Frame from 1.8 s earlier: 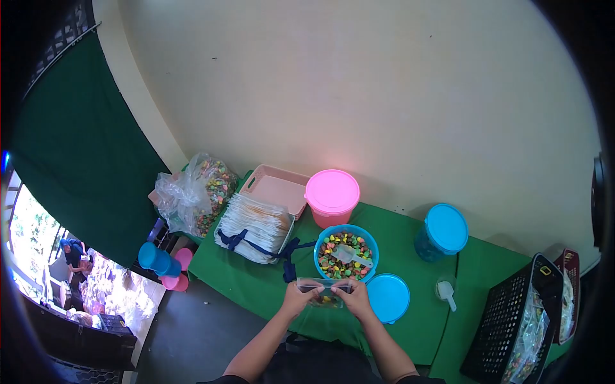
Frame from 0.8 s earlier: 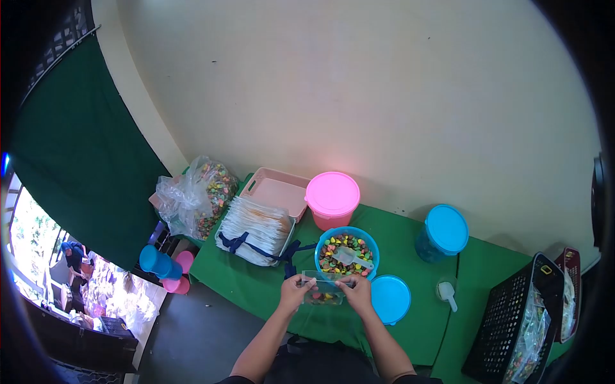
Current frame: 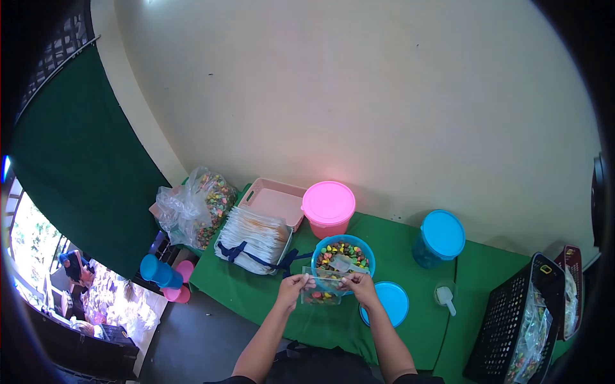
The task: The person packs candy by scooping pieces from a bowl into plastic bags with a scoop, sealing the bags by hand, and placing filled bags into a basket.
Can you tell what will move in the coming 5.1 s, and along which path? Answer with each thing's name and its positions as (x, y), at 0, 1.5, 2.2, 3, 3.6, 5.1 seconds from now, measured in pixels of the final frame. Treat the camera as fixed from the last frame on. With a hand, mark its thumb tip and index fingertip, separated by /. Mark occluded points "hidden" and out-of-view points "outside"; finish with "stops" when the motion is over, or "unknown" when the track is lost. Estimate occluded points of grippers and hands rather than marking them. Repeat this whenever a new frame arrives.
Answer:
clear zip bag of candy: (323, 287) (332, 305) (329, 306) (322, 296) (306, 280) (352, 322)
left hand: (307, 276)/(312, 278) (320, 282)/(323, 284) (317, 277)/(322, 281) (312, 280)/(314, 281) (269, 264)/(283, 270) (352, 318)/(355, 314)
right hand: (342, 279)/(343, 282) (355, 283)/(347, 284) (352, 281)/(340, 284) (344, 283)/(332, 286) (306, 298)/(311, 293) (358, 339)/(366, 324)

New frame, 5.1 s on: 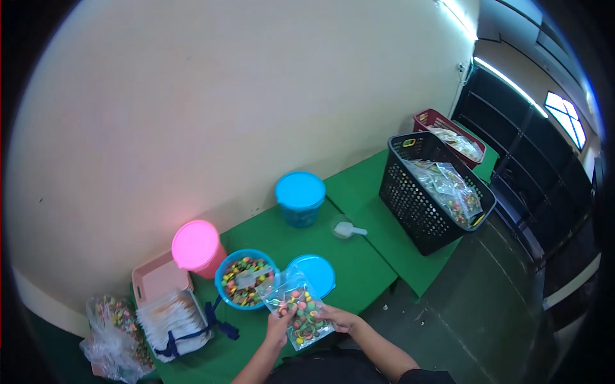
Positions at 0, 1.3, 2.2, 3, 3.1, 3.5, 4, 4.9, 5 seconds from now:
clear zip bag: hidden hidden hidden (188, 343) (187, 345) (203, 341) (224, 340) (219, 343) (217, 338)
left hand: (293, 307)/(292, 302) (238, 356)/(231, 356) (187, 353)/(185, 354) (185, 357)/(180, 356) (192, 358)/(186, 357) (188, 362)/(189, 359) (236, 364)/(192, 342) (216, 348)/(205, 338) (213, 344)/(214, 344)
right hand: (314, 315)/(308, 301) (361, 143)/(359, 140) (246, 305)/(242, 301) (212, 346)/(210, 344) (212, 341)/(210, 340) (223, 328)/(223, 330) (222, 351)/(229, 348) (215, 347)/(229, 341) (215, 349)/(229, 342)

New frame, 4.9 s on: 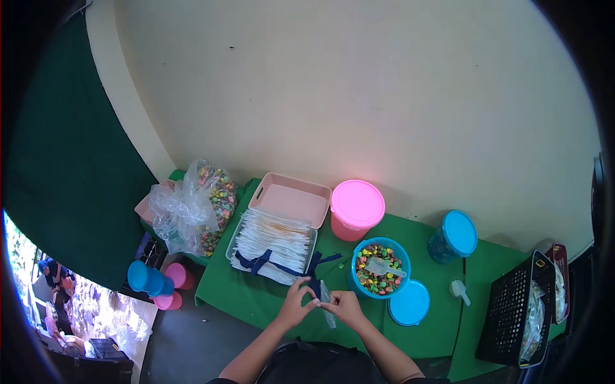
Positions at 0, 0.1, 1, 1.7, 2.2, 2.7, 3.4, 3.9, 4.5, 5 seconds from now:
clear zip bag: (327, 303) (328, 298) (315, 300) (336, 307) (339, 320) (355, 316) (356, 307) (352, 302) stops
clear plastic scoop: (381, 268) (381, 268) (381, 268) (381, 268) (381, 268) (381, 268) (378, 249) (379, 260) (377, 269) (373, 270)
left hand: (320, 306)/(315, 289) (322, 300)/(318, 299) (326, 316)/(318, 278) (321, 329)/(334, 304) (343, 320)/(344, 289) (357, 318)/(358, 295) (358, 304)/(354, 284) (353, 297)/(352, 281) (345, 295)/(347, 280) (345, 294)/(346, 280)
right hand: (320, 303)/(338, 308) (316, 304)/(335, 308) (330, 299)/(334, 295) (349, 298)/(345, 292) (355, 317)/(357, 313) (388, 287)/(389, 278) (392, 256)/(390, 252) (392, 267)/(389, 261) (384, 273)/(386, 267) (377, 274)/(380, 268)

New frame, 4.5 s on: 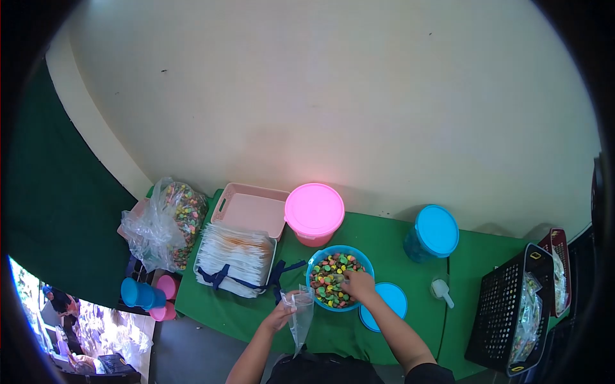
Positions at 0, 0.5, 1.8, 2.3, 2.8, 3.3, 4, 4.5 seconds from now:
clear zip bag: (300, 316) (300, 317) (308, 308) (309, 304) (306, 315) stops
left hand: (294, 311)/(301, 293) (294, 311)/(301, 293) (328, 308)/(307, 280) (327, 308)/(308, 279) (314, 314)/(302, 288) (310, 311)/(302, 288) unknown
right hand: (343, 284)/(346, 277) (335, 285)/(340, 278) (362, 276)/(363, 272) (356, 278)/(355, 270) (349, 287)/(349, 285) (342, 289)/(345, 281) (339, 286)/(344, 280) (341, 284)/(344, 280)

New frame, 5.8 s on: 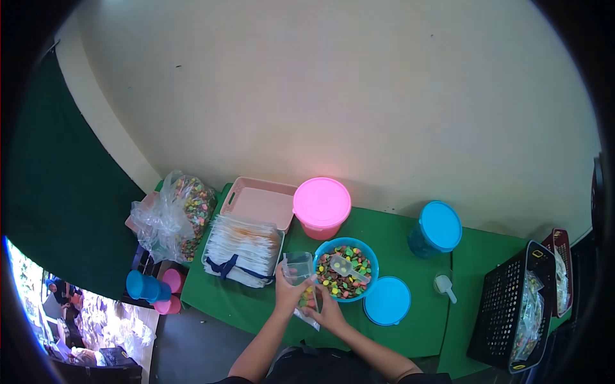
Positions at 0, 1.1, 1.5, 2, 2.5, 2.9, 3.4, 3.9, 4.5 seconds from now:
clear zip bag: (303, 287) (271, 294) (267, 299) (266, 299) (258, 294) (257, 298) (259, 296) (262, 296) (270, 311)
small green candy piece: hidden (306, 266) (306, 266) (306, 266) (306, 266) (309, 262) (289, 272) hidden hidden
left hand: (312, 279)/(288, 263) (263, 302)/(265, 297) (261, 306)/(262, 295) (274, 315)/(245, 278) (266, 306)/(246, 277) (263, 310)/(250, 283) (265, 309)/(251, 282) (273, 309)/(250, 281) (262, 300)/(262, 298)
right hand: (304, 307)/(315, 286) (277, 308)/(278, 299) (270, 310)/(273, 299) (269, 320)/(271, 310) (289, 291)/(297, 278) (306, 271)/(306, 263) (292, 275)/(291, 268) (270, 300)/(276, 292) (282, 299)/(282, 298)

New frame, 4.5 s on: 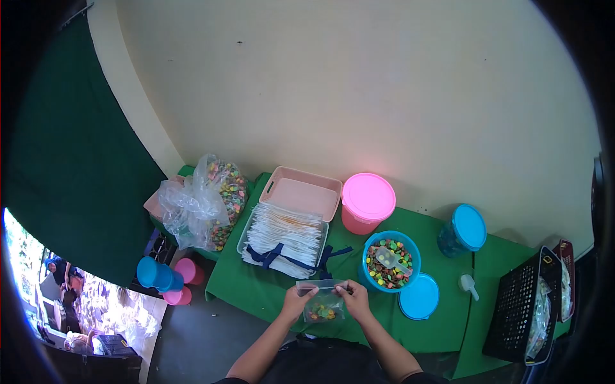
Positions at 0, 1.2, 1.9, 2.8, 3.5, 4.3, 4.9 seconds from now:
clear zip bag: (323, 301) (327, 298) (334, 274) (332, 281) (326, 272) (346, 292) (442, 318)
left hand: (316, 289)/(315, 288) (314, 281)/(314, 284) (326, 274)/(325, 272) (324, 266)/(317, 259) (296, 256)/(291, 250) (344, 298)/(346, 291) (439, 314)/(437, 314)
right hand: (337, 289)/(336, 287) (341, 284)/(342, 284) (333, 279)/(344, 267) (346, 269)/(343, 270) (338, 286)/(337, 280) (355, 315)/(356, 302) (445, 329)/(443, 315)

